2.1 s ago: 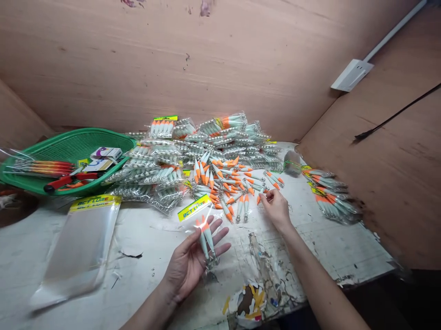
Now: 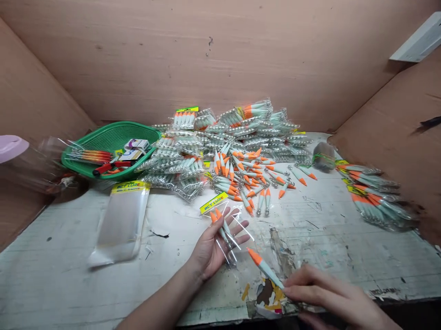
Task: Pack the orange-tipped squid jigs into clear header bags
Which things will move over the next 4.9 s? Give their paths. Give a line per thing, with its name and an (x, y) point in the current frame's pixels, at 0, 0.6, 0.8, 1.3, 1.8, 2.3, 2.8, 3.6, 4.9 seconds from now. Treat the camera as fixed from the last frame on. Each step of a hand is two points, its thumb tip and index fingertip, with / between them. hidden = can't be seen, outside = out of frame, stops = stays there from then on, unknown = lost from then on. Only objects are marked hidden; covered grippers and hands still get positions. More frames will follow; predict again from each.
orange-tipped squid jig: (265, 268) (247, 244) (242, 230) (235, 226) (230, 224) (233, 225) (234, 225) (229, 223) (231, 227)
orange-tipped squid jig: (267, 200) (267, 200) (267, 200) (267, 200) (272, 203) (249, 241) (243, 228) (236, 219) (237, 224)
left hand: (225, 217)/(230, 209) (227, 219)/(233, 211) (231, 221)/(236, 213) (233, 225)/(237, 217) (230, 222)/(231, 214) (234, 225)/(236, 216) (234, 225)/(239, 215) (230, 224)/(231, 210) (234, 225)/(236, 215)
right hand: (302, 303)/(283, 290) (276, 282)/(256, 265) (264, 272)/(248, 252) (262, 259)/(251, 246) (273, 218)/(273, 216) (273, 275)/(258, 264) (276, 271)/(262, 256) (262, 216)/(261, 211) unknown

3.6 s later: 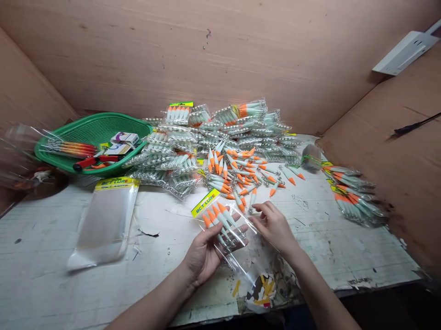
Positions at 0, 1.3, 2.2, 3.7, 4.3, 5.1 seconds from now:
clear bag with yellow header: (218, 227) (220, 226) (228, 232) (230, 232) (225, 227) (226, 228)
orange-tipped squid jig: (212, 229) (214, 232) (219, 238) (222, 232) (218, 227) (218, 229)
orange-tipped squid jig: (218, 225) (219, 229) (225, 236) (226, 231) (223, 226) (222, 229)
orange-tipped squid jig: (223, 221) (224, 226) (230, 234) (231, 231) (228, 226) (227, 229)
orange-tipped squid jig: (229, 217) (230, 223) (235, 232) (236, 231) (233, 226) (233, 229)
orange-tipped squid jig: (252, 199) hidden (241, 232) (242, 233) (239, 226) (238, 228)
left hand: (223, 222)/(224, 208) (227, 224)/(229, 213) (238, 234)/(241, 228) (238, 270)/(252, 260) (242, 256)/(248, 244) (228, 261)/(228, 231)

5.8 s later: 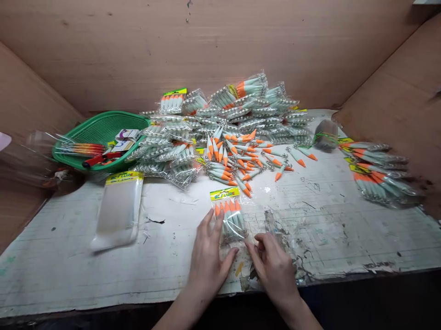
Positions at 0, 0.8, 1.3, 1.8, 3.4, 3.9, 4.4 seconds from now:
clear bag with yellow header: (229, 215) (229, 218) (229, 215) (229, 233) (385, 145) (367, 141) (367, 141)
clear bag with yellow header: hidden hidden hidden hidden hidden (176, 194) (206, 196)
orange-tipped squid jig: (218, 214) (220, 221) (220, 217) (219, 238) hidden hidden hidden
orange-tipped squid jig: (224, 215) (225, 220) (225, 217) (224, 236) hidden hidden hidden
orange-tipped squid jig: (229, 215) (230, 219) (230, 216) (229, 235) hidden hidden hidden
orange-tipped squid jig: (234, 214) (234, 218) (235, 216) (235, 234) hidden hidden hidden
orange-tipped squid jig: (240, 214) (239, 217) (240, 215) (240, 233) hidden hidden hidden
left hand: (229, 242)/(224, 213) (220, 248)/(213, 222) (217, 253)/(232, 258) (216, 268)/(220, 274) unknown
right hand: (251, 244)/(251, 247) (266, 249)/(267, 257) (259, 257)/(241, 252) (255, 261)/(251, 269) (361, 141)/(362, 142) (236, 274)/(230, 215) (260, 171)/(256, 175)

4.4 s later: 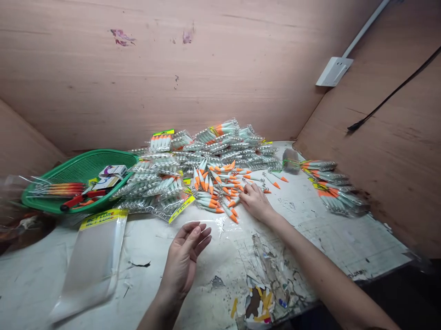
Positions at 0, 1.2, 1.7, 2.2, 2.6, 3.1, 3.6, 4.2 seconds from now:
clear bag with yellow header: (195, 227) (198, 239) (203, 242) (206, 238) (210, 247) (207, 243) stops
orange-tipped squid jig: hidden (229, 262) (217, 261) (204, 232) (204, 250) (200, 245) (204, 245) (204, 245)
orange-tipped squid jig: (272, 181) (272, 181) (272, 181) (272, 181) (272, 181) (273, 180) (289, 203) (285, 205)
left hand: (201, 228)/(195, 225) (209, 233)/(206, 239) (211, 234)/(212, 238) (208, 237)/(220, 226) (205, 234)/(214, 226) (206, 235)/(212, 228) (213, 240)/(216, 232) (212, 239)/(217, 233)
right hand: (243, 197)/(240, 201) (237, 290)/(220, 282) (245, 285)/(220, 278) (235, 260)/(216, 251) (240, 269)/(224, 269) (273, 178)/(275, 174) (292, 199)/(286, 199) (282, 215)/(281, 214)

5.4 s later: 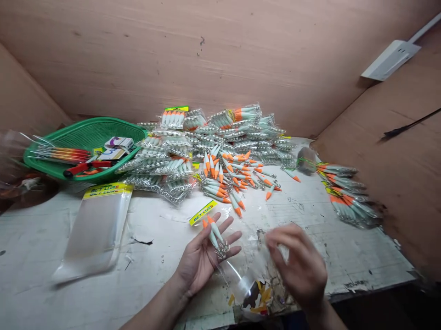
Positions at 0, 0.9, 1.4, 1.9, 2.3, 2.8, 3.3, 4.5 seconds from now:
orange-tipped squid jig: (211, 235) (206, 233) (207, 234) (208, 234) (208, 233) (208, 235) (208, 234) (218, 243)
orange-tipped squid jig: (216, 231) (212, 230) (213, 231) (213, 231) (212, 230) (212, 231) (212, 231) (223, 242)
orange-tipped squid jig: hidden hidden (285, 184) (239, 267) (246, 266) (248, 264) (256, 272) (233, 251)
left hand: (214, 224)/(219, 213) (215, 225)/(216, 214) (216, 226)/(218, 216) (212, 222)/(218, 214) (211, 222)/(217, 214) (212, 223)/(218, 215) (213, 223)/(218, 215) (227, 231)/(221, 220)
right hand: (268, 238)/(264, 234) (280, 189)/(274, 187) (287, 199)/(285, 197) (271, 304)/(255, 302) (277, 298)/(268, 289) (278, 292)/(268, 276) (305, 320)/(285, 297) (240, 266)/(241, 261)

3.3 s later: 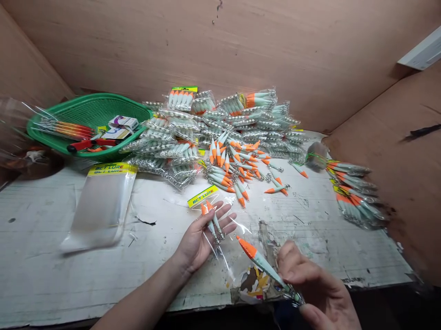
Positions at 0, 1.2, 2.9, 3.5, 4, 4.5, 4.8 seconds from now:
clear bag with yellow header: (214, 223) (218, 224) (213, 230) (213, 230) (213, 230) (220, 244) (220, 238)
orange-tipped squid jig: (209, 221) (219, 230) (212, 240) (212, 240) (212, 240) (219, 254) (221, 249)
orange-tipped squid jig: (215, 218) (224, 230) (218, 237) (218, 237) (218, 237) (225, 247) (227, 244)
orange-tipped squid jig: (260, 261) (234, 239) (240, 293) (53, 101) hidden hidden hidden
left hand: (216, 210)/(221, 203) (230, 219)/(223, 209) (240, 268)/(249, 264) (29, 74)/(43, 94) (202, 222)/(190, 217) (222, 233)/(222, 228) (221, 227)/(227, 221)
right hand: (310, 312)/(289, 287) (241, 253)/(241, 249) (234, 279)/(244, 300) unknown

